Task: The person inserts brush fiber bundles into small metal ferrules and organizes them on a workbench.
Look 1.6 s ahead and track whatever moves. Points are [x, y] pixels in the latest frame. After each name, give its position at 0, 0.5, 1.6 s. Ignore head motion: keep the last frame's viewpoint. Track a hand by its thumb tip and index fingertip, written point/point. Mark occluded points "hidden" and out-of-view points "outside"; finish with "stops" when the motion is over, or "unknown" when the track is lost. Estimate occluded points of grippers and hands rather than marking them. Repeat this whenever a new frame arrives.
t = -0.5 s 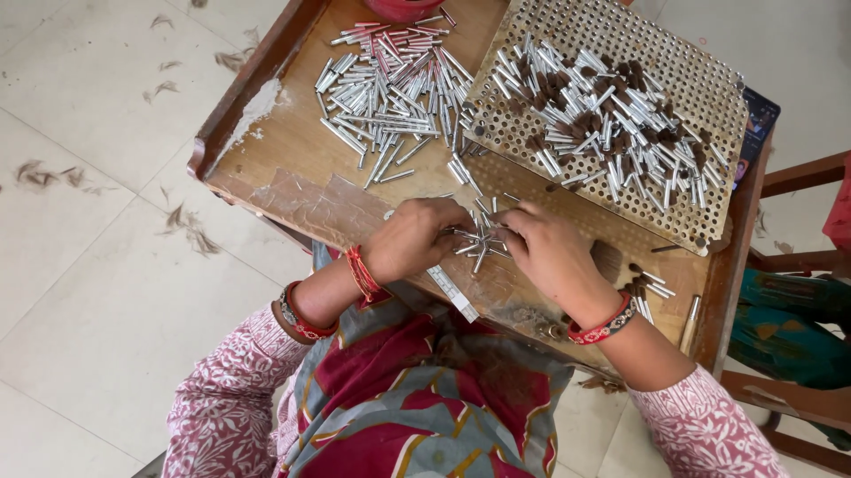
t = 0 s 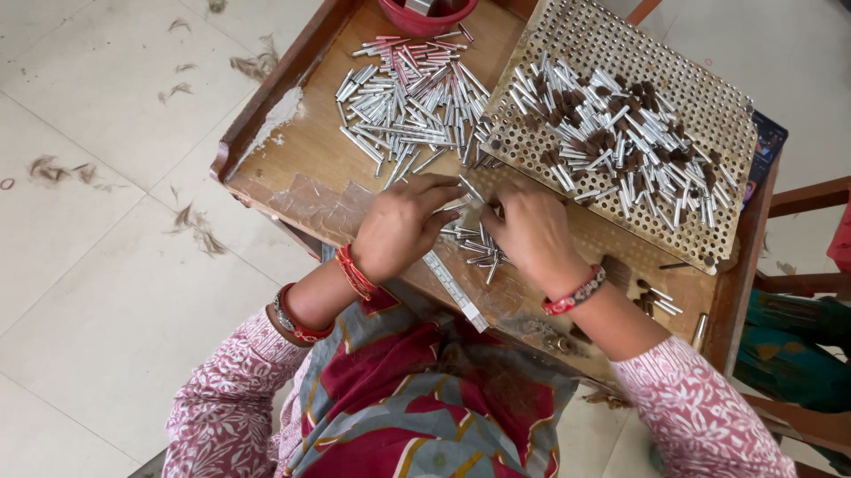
small silver metal ferrule: hidden [533, 296] [531, 340]
brown brush fiber bundle: hidden [556, 288] [561, 330]
left hand: [451, 215]/[460, 195] [521, 305]/[528, 310] [518, 348]/[525, 353]
right hand: [487, 212]/[500, 201] [551, 294]/[542, 288] [544, 331]/[536, 331]

